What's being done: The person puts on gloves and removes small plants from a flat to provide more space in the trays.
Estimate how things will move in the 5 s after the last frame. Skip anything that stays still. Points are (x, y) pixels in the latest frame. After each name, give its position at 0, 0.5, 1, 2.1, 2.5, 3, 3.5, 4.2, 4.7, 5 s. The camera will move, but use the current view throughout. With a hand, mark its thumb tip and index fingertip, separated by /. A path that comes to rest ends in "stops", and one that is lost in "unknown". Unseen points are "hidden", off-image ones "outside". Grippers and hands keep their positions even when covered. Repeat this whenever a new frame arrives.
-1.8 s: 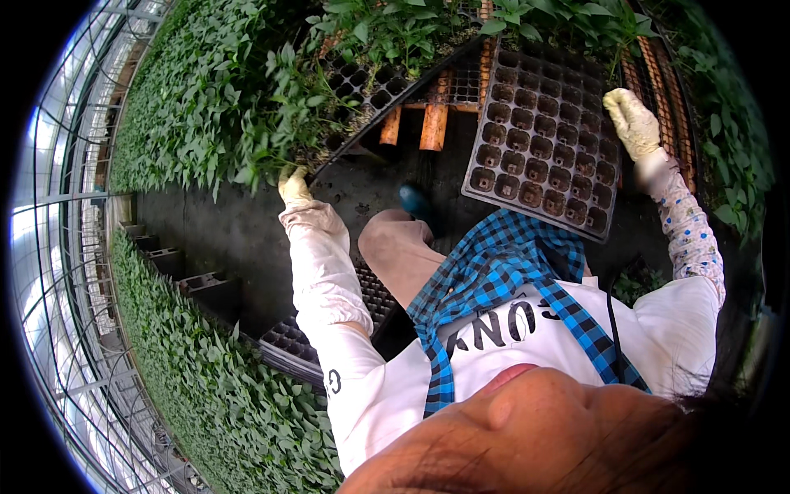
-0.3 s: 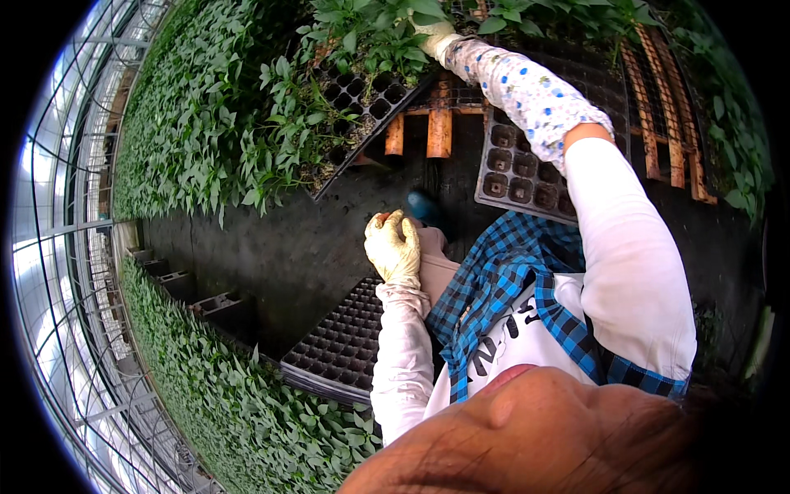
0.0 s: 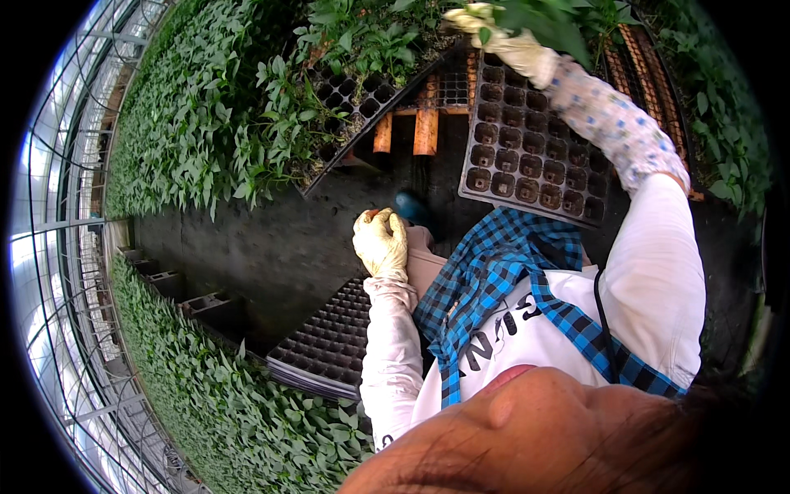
leafy green seedling: (525, 17) (570, 19) (536, 32) (532, 39) (530, 47) (537, 32) (544, 15) hidden hidden hidden
leafy green seedling: hidden hidden hidden hidden hidden hidden hidden outside outside (516, 18)
right hand: (484, 24)/(465, 12) (539, 38)/(542, 40) (531, 36)/(535, 40) (523, 44)/(519, 35) (524, 50)/(526, 50) (538, 58)/(543, 51) (539, 50)/(539, 46) (426, 25)/(433, 24) (436, 14)/(437, 12) (468, 43)/(460, 39)

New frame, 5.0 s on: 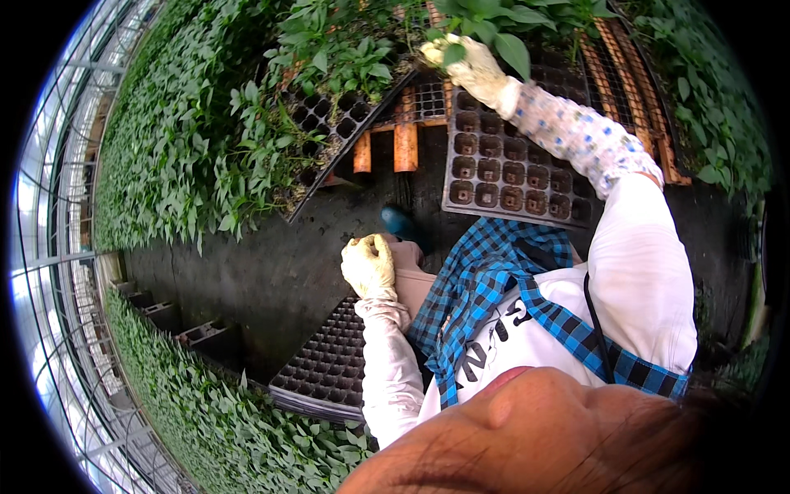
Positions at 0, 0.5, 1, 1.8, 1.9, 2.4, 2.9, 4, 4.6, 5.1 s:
leafy green seedling: (481, 22) (554, 25) (548, 34) (542, 17) (542, 17) hidden hidden hidden hidden hidden
leafy green seedling: hidden hidden hidden hidden hidden (396, 21) (415, 7) (601, 61) (551, 56) (567, 51)
right hand: (435, 54)/(426, 49) (542, 43)/(538, 34) (545, 37)/(535, 36) (544, 61)/(547, 54) (520, 84)/(517, 78) (408, 43)/(417, 25) (432, 9)/outside (566, 67)/(558, 63) (543, 80)/(539, 65) (537, 80)/(537, 68)

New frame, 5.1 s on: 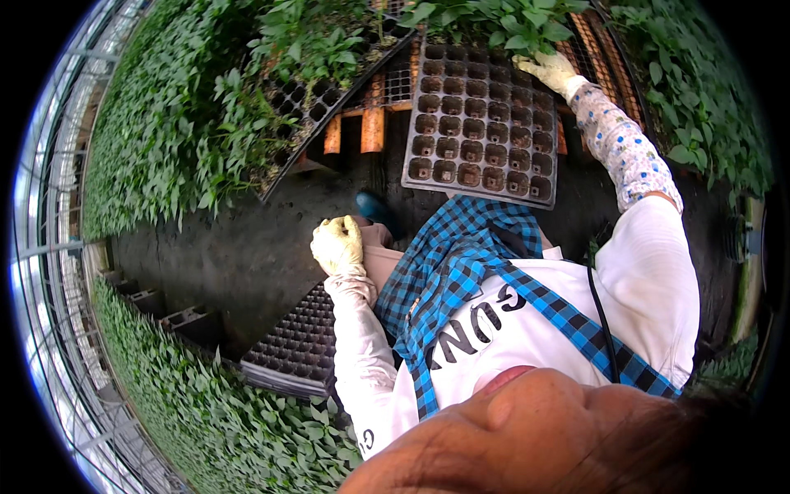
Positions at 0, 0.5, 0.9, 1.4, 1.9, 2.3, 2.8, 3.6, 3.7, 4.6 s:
black cell tray with large seedlings and empty rows: (486, 101) (481, 99) (510, 72) (478, 61) stops
leafy green seedling: (533, 27) (517, 10) (517, 10) (517, 10) hidden hidden hidden hidden hidden hidden
leafy green seedling: hidden hidden hidden hidden hidden (324, 21) (335, 11) outside outside (542, 13)
left hand: (350, 218)/(345, 221) (350, 219)/(346, 223) (354, 216)/(349, 219) (352, 220)/(348, 220) (350, 226)/(346, 229) (351, 229)/(347, 232) (354, 230)/(348, 232) (352, 217)/(349, 219) (344, 227)/(341, 230) (361, 203)/(355, 206)
right hand: (518, 67)/(519, 55) (536, 80)/(547, 63) (556, 51)/(558, 39) (413, 95)/(405, 91) (323, 44)/(320, 50) (320, 41)/(331, 35) (336, 18)/(338, 20) (346, 8)/(349, 2) (342, 24)/(342, 26) (537, 27)/(532, 21)

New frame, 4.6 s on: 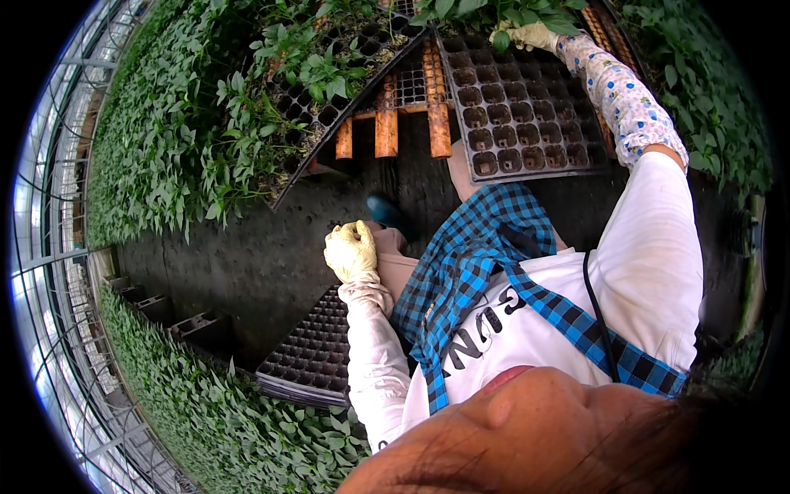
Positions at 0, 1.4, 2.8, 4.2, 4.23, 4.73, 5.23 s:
black cell tray with small seedlings and weeds: (321, 94) (321, 94) (321, 94) (307, 105) (311, 102) (345, 100) (363, 91)
black cell tray with large seedlings and empty rows: (516, 84) (516, 84) (521, 91) (560, 78) (563, 78) (572, 88) (592, 85)
left hand: (365, 217)/(360, 221) (358, 231)/(352, 237) (500, 194)/(471, 138) (307, 129)/(307, 132) (308, 127)/(308, 130) (305, 145)/(307, 140) (366, 195)/(360, 180)
right hand: (521, 29)/(515, 23) (491, 39)/(486, 27) (556, 65)/(561, 48) (606, 79)/(606, 70) (607, 80)/(607, 70) (601, 79)/(604, 71) (605, 86)/(610, 75)

